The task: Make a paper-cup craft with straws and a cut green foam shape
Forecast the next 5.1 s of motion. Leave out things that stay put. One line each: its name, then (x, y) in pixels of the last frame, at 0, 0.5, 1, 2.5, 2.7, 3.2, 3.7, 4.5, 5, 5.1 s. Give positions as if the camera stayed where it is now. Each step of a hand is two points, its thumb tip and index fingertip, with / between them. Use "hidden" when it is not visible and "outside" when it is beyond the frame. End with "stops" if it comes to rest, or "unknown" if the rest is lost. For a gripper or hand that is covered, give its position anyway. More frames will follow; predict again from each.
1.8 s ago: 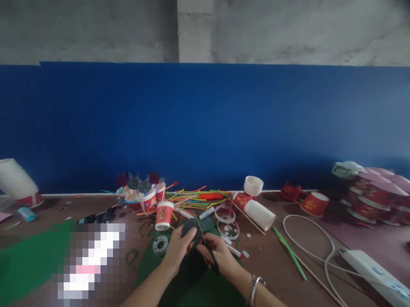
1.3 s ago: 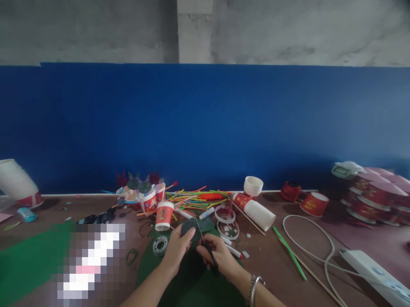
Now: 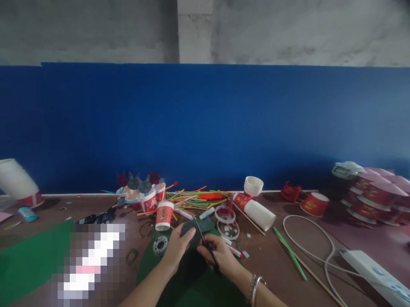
left hand: (197, 228)/(197, 229) (196, 229)/(196, 228) (197, 227)/(194, 233) (196, 228)/(195, 231) (197, 229)/(195, 231) (196, 228)/(195, 230) (196, 229)/(195, 231) (196, 229)/(195, 231) (195, 230)/(195, 233) (198, 239)/(198, 241)
right hand: (195, 248)/(201, 251) (195, 249)/(200, 252) (195, 249)/(199, 251) (195, 249)/(200, 251) (195, 250)/(200, 252) (196, 249)/(200, 251) (196, 250)/(199, 250) (195, 249)/(200, 252) (197, 246)/(201, 248) (203, 238)/(204, 236)

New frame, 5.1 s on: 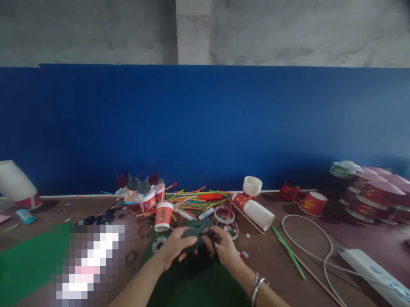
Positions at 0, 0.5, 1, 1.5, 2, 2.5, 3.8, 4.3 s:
black-handled scissors: (212, 242) (211, 230) (206, 240) (210, 240) (202, 243) (204, 243) (205, 244) (214, 233)
small dark green foam shape: (193, 235) (195, 229) (190, 228) (197, 235) (187, 221) (189, 221) (190, 225) (202, 232)
dark green foam offcut: hidden hidden hidden hidden (196, 209) (201, 212) (210, 224) (210, 224)
left hand: (197, 240)/(198, 242) (191, 227)/(185, 232) (190, 228)/(187, 225) (201, 234)/(200, 238) (186, 222)/(187, 228) (187, 222)/(186, 228) (189, 224)/(188, 231) (198, 235)/(199, 240)
right hand: (202, 239)/(204, 237) (213, 235)/(209, 224) (197, 244)/(200, 243) (202, 238)/(203, 236) (197, 257)/(197, 253) (195, 251)/(198, 252) (195, 248)/(201, 252) (204, 234)/(208, 241)

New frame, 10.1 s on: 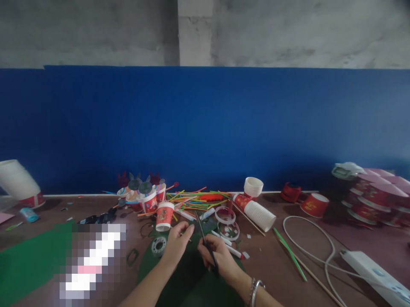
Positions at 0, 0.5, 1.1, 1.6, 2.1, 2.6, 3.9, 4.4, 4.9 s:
left hand: (194, 225)/(188, 236) (199, 231)/(199, 236) (198, 232)/(197, 236) (197, 230)/(194, 237) (198, 230)/(194, 237) (196, 228)/(192, 237) stops

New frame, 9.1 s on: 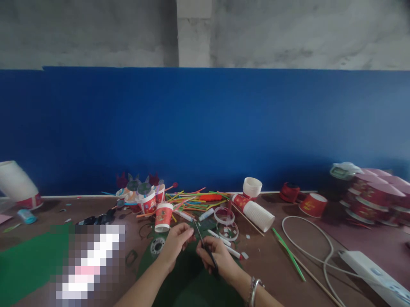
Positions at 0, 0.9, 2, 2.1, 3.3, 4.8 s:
black-handled scissors: (203, 244) (203, 244) (203, 244) (203, 244) (202, 245) (215, 250)
small dark green foam shape: (193, 228) (193, 228) (193, 228) (193, 227) (193, 229) (198, 289)
left hand: (195, 229)/(190, 237) (194, 227)/(190, 236) (195, 229)/(190, 235) (194, 229)/(190, 234) (194, 230)/(189, 235) (199, 292)/(197, 290)
right hand: (195, 251)/(198, 254) (194, 252)/(197, 254) (194, 251)/(198, 253) (195, 251)/(197, 253) (194, 254)/(197, 255) (214, 259)/(208, 255)

